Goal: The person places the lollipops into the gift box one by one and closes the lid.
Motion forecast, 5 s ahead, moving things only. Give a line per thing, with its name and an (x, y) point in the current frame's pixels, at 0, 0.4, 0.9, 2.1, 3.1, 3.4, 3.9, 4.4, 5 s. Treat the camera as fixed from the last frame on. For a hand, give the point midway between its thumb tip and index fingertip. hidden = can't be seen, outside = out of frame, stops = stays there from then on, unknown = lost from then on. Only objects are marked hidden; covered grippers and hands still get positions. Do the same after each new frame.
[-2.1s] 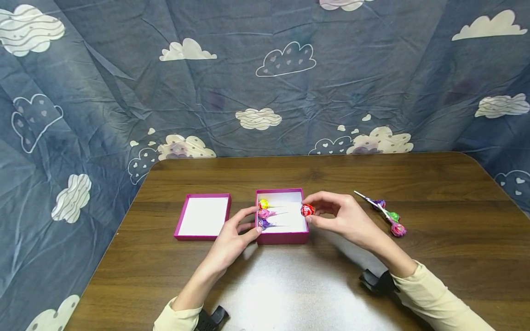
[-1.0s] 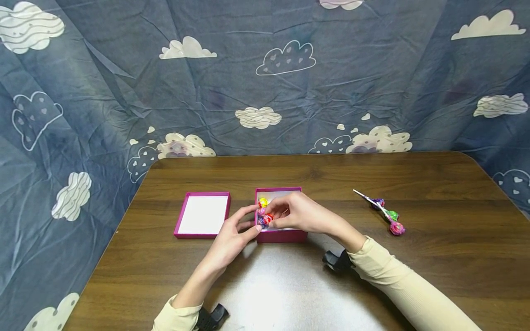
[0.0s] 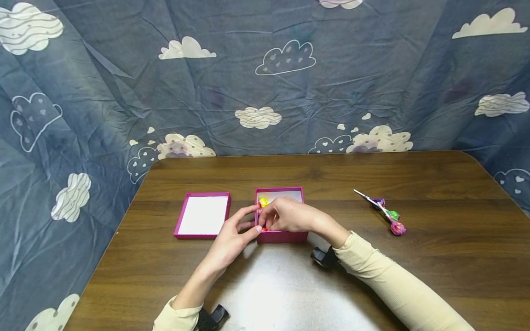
pink lollipop: (397, 228) (397, 228) (397, 228) hidden (396, 235) (387, 238) (375, 242) (366, 237) (354, 233)
right hand: (275, 229) (271, 219) (287, 217) (379, 222) (397, 234) (391, 237) (378, 243) (369, 236) (358, 234)

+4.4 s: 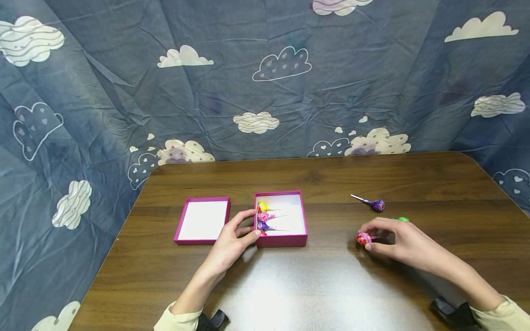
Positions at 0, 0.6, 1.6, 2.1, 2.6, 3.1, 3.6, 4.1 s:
pink lollipop: (364, 239) (352, 236) (320, 220) (303, 211) (281, 206) (273, 203) (272, 207) (272, 209)
right hand: (367, 238) (356, 236) (326, 222) (310, 212) (288, 206) (281, 204) (278, 208) (279, 209)

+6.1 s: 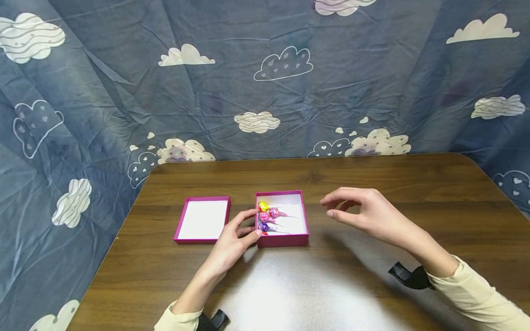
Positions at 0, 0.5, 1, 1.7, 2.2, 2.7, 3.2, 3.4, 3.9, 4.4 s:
green lollipop: hidden hidden hidden (402, 228) (394, 235) (380, 235) (370, 229) (365, 228) (351, 228) (336, 222)
right hand: (331, 207) (368, 207) (396, 217) (403, 229) (398, 234) (385, 236) (374, 230) (368, 229) (355, 229) (340, 223)

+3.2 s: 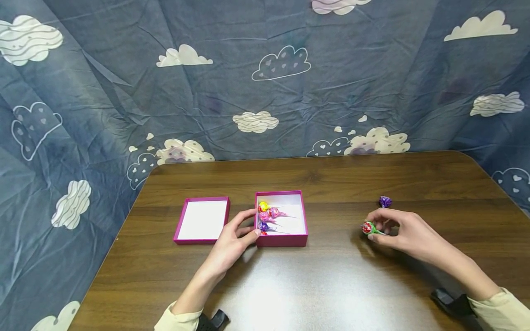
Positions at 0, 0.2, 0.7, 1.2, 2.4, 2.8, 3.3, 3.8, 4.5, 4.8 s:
green lollipop: (369, 228) (364, 227) (350, 227) (335, 221) (282, 213) (275, 216) (273, 224) stops
right hand: (373, 229) (367, 228) (354, 228) (339, 222) (289, 214) (283, 218) (281, 225) (280, 222) (284, 220) (279, 211)

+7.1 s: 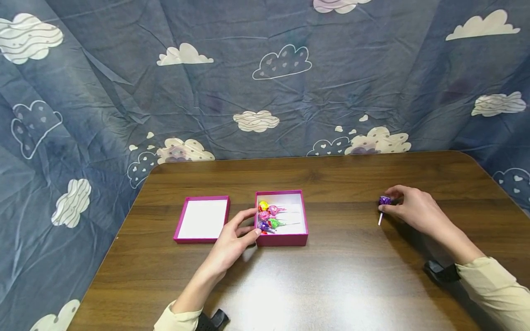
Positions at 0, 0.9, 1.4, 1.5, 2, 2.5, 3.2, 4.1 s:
purple lollipop: (384, 201) (372, 206) (366, 205) (362, 206) (342, 202) (316, 204) (281, 214) (277, 228)
right hand: (386, 201) (373, 206) (368, 206) (365, 206) (346, 202) (320, 205) (288, 217) (287, 228)

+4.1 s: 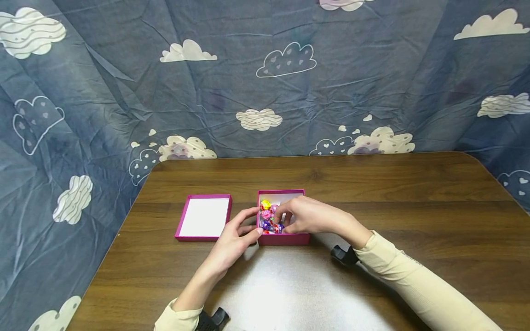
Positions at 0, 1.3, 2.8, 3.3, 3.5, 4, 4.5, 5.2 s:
pink and white box lid: (204, 217) (204, 217) (204, 217) (204, 217) (202, 218) (199, 225) (190, 229) (226, 225)
left hand: (270, 218) (270, 218) (194, 214) (186, 217) (189, 221) (184, 227) (174, 230) (205, 225)
right hand: (289, 228) (287, 223) (230, 231) (233, 220) (232, 220) (228, 227) (222, 231) (263, 223)

